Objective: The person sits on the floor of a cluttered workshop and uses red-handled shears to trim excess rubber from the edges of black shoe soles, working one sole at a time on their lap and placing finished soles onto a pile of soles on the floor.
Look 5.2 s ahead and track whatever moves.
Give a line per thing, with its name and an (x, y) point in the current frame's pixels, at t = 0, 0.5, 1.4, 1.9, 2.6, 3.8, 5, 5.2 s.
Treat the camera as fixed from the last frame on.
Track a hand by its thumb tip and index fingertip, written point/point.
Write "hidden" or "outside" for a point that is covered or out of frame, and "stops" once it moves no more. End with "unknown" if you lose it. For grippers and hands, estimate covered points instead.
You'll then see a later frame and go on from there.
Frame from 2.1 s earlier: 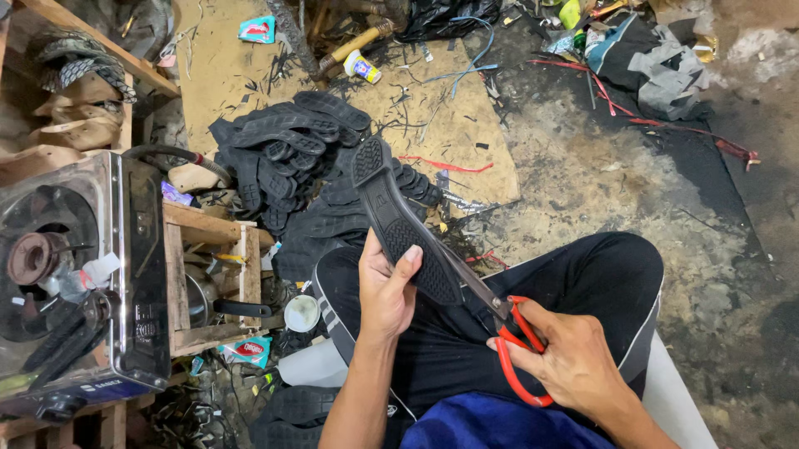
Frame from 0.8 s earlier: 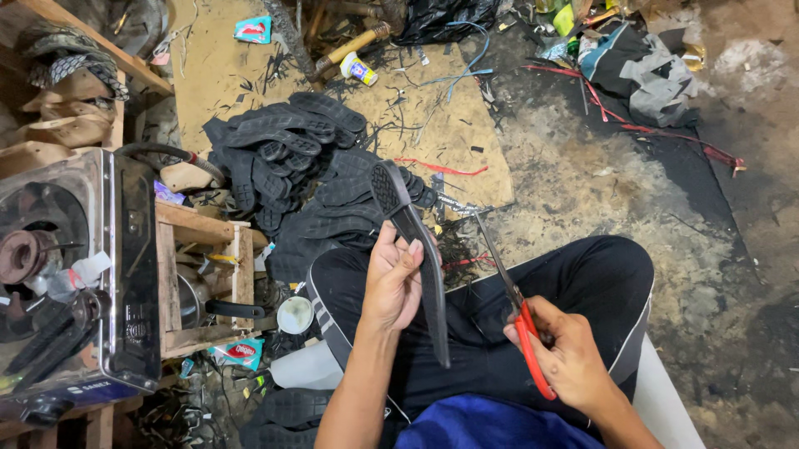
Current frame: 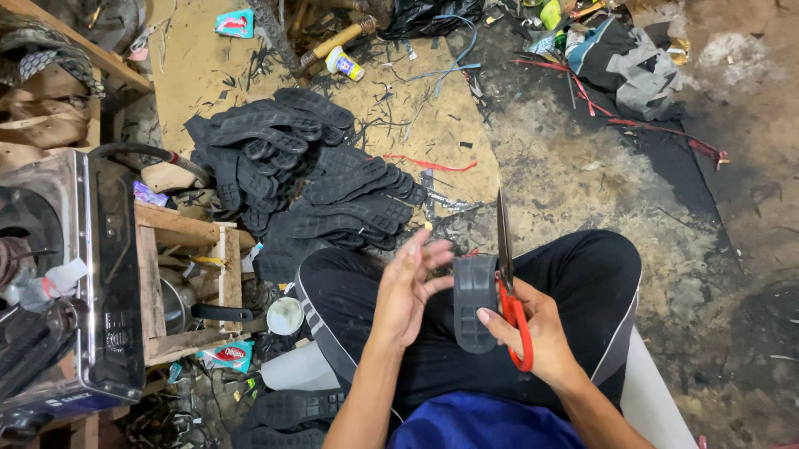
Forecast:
red-handled shears: (507, 282) (503, 285) (512, 273) (484, 258) (502, 248) (551, 250) (557, 278) (558, 280)
black rubber shoe sole: (474, 299) (451, 255) (434, 264) (301, 389) (278, 410) stops
black rubber shoe sole: hidden hidden hidden hidden hidden (376, 154) (478, 256) (468, 229)
left hand: (419, 248)/(430, 227) (451, 274)/(442, 238) (426, 265)/(413, 239) (261, 399)/(242, 396) (204, 218)/(196, 204) (378, 119)/(368, 92) (466, 245)/(463, 217) (457, 223)/(453, 198)
right hand: (481, 314)/(480, 291) (482, 315)/(487, 295) (477, 297)/(487, 277) (463, 281)/(466, 269) (474, 250)/(484, 240) (521, 252)/(532, 239) (543, 304)/(560, 309) (545, 313)/(566, 318)

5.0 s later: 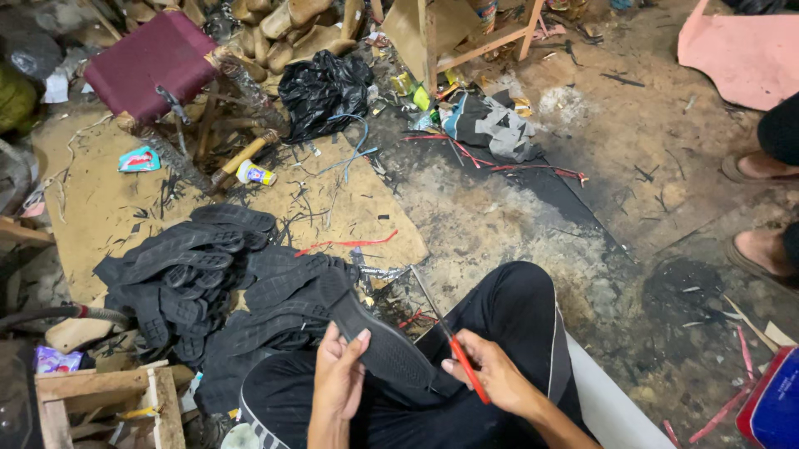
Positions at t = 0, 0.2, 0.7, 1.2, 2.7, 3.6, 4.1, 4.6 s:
red-handled shears: (449, 337) (447, 340) (459, 329) (453, 330) (423, 354) (425, 366) (420, 371) (416, 373)
black rubber shoe sole: (378, 339) (360, 320) (326, 292) (310, 284) (291, 309) (299, 322) (317, 340) (327, 346)
left hand: (364, 334)/(358, 308) (350, 318)/(343, 296) (331, 302)/(311, 272) (317, 290)/(289, 264) (302, 315)/(276, 289) (312, 331)/(289, 303) (329, 344)/(312, 317) (329, 348)/(316, 313)
right hand: (444, 364)/(460, 364) (443, 374)/(462, 372) (457, 355)/(476, 353) (464, 359)/(462, 318) (431, 390)/(433, 342) (428, 398)/(431, 354) (424, 406)/(424, 362) (421, 407)/(434, 388)

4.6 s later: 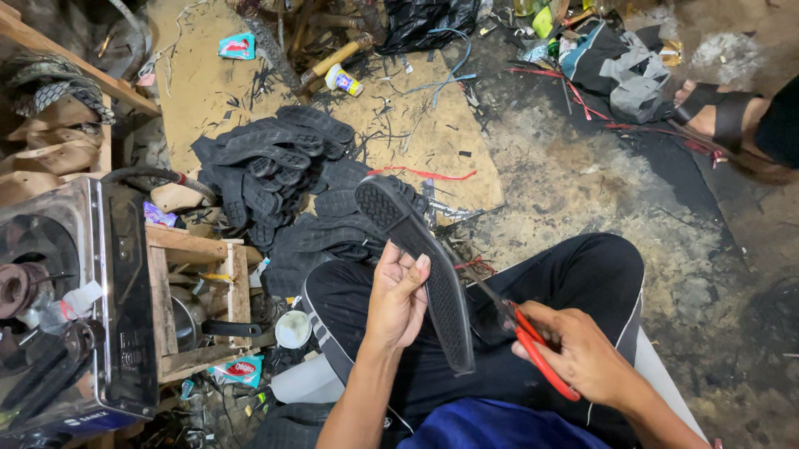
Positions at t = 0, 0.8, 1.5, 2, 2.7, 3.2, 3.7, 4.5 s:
red-handled shears: (509, 313) (499, 299) (502, 300) (480, 297) (512, 312) (507, 310) (510, 306) (524, 301)
black rubber shoe sole: (424, 259) (461, 291) (444, 316) (447, 319) (416, 287) (421, 284) (427, 280) (425, 275)
left hand: (427, 262)/(418, 223) (459, 294)/(458, 260) (420, 276)/(414, 249) (429, 284)/(426, 264) (412, 283)/(420, 256) (416, 286)/(430, 258) (416, 282)/(441, 256) (416, 280)/(429, 263)
right hand: (510, 347)/(525, 333) (503, 324)/(507, 312) (499, 336)/(510, 295) (483, 337)/(503, 295) (520, 355)/(534, 308) (512, 350)/(530, 302) (514, 347)/(531, 297) (527, 343)/(545, 294)

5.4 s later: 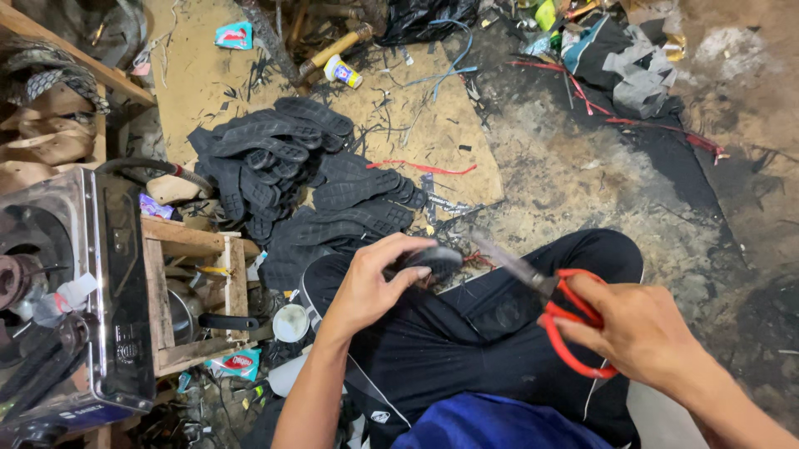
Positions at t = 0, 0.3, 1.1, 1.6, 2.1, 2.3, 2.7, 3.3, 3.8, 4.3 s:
red-handled shears: (547, 287) (561, 272) (500, 291) (490, 285) (498, 296) (498, 293) (498, 301) (501, 318) (491, 311) (485, 306)
black rubber shoe sole: (431, 264) (409, 176) (395, 232) (382, 228) (375, 216) (379, 217) (382, 218) (389, 243) (396, 254) (415, 268)
left hand: (418, 269)/(426, 242) (375, 214)/(348, 192) (418, 250)/(397, 213) (418, 256)/(395, 220) (414, 253)/(398, 211) (412, 253)/(396, 211) (420, 259)/(394, 209) (416, 260)/(405, 236) (419, 270)/(411, 249) (437, 291)/(432, 273)
right hand: (550, 329)/(572, 293) (551, 301)/(560, 303) (487, 342)/(518, 288) (477, 335)/(510, 279) (488, 343)/(511, 294) (498, 331)/(518, 293) (500, 335)/(511, 295) (499, 349)/(502, 305) (486, 340)/(502, 306) (493, 340)/(498, 302)

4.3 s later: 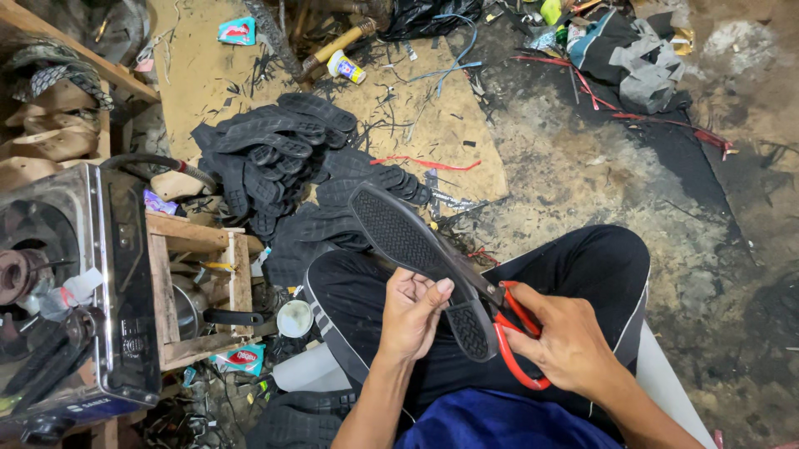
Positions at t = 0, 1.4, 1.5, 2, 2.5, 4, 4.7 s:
red-handled shears: (496, 299) (482, 288) (480, 288) (491, 301) (489, 304) (495, 292) (491, 305)
black rubber shoe sole: (424, 261) (424, 260) (422, 261) (420, 270) (418, 273) (430, 278) (416, 265)
left hand: (448, 284)/(442, 266) (436, 277)/(421, 247) (434, 277)/(421, 246) (428, 280)/(418, 244) (426, 285)/(415, 246) (424, 269)/(422, 248) (410, 260)/(413, 247)
right hand: (504, 334)/(509, 295) (467, 340)/(495, 282) (466, 341)/(492, 280) (482, 344)/(502, 293) (483, 355)/(498, 313) (485, 345)/(504, 282) (508, 350)/(485, 324)

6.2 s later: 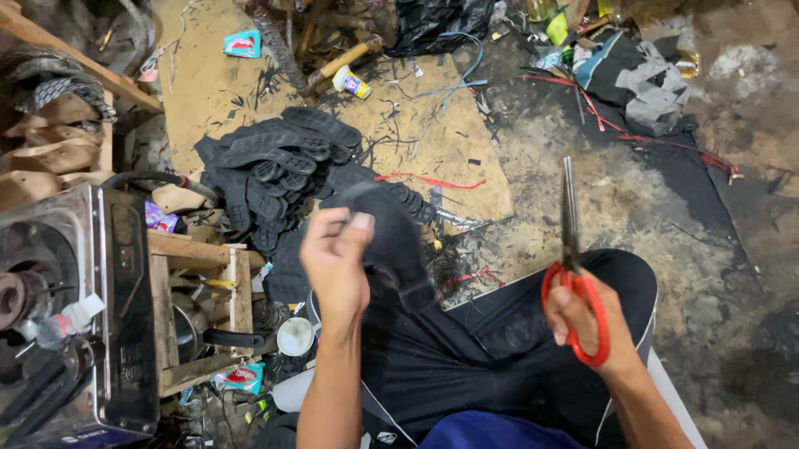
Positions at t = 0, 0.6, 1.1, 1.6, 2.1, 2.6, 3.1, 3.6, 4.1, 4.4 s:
red-handled shears: (571, 264) (494, 319) (478, 316) (480, 326) (481, 328) (487, 327) (496, 340) (488, 349) (491, 344) (482, 353)
black rubber shoe sole: (390, 243) (410, 275) (405, 288) (391, 282) (380, 274) (390, 278) (379, 274) (377, 278) (389, 287) (402, 303)
left hand: (357, 219)/(345, 215) (415, 281)/(412, 263) (426, 300)/(416, 276) (423, 301)/(416, 276) (418, 301)/(409, 274) (409, 295)/(406, 274) (398, 295)/(387, 262) (402, 300)/(382, 261) (393, 295)/(387, 266) (408, 303)/(399, 268)
right hand: (556, 288)/(559, 307) (486, 363)/(505, 328) (466, 373)/(495, 307) (469, 384)/(493, 317) (474, 389)/(501, 325) (481, 380)/(499, 330) (491, 377)/(507, 348) (487, 383)/(501, 337) (490, 380)/(503, 349) (479, 386)/(488, 353)

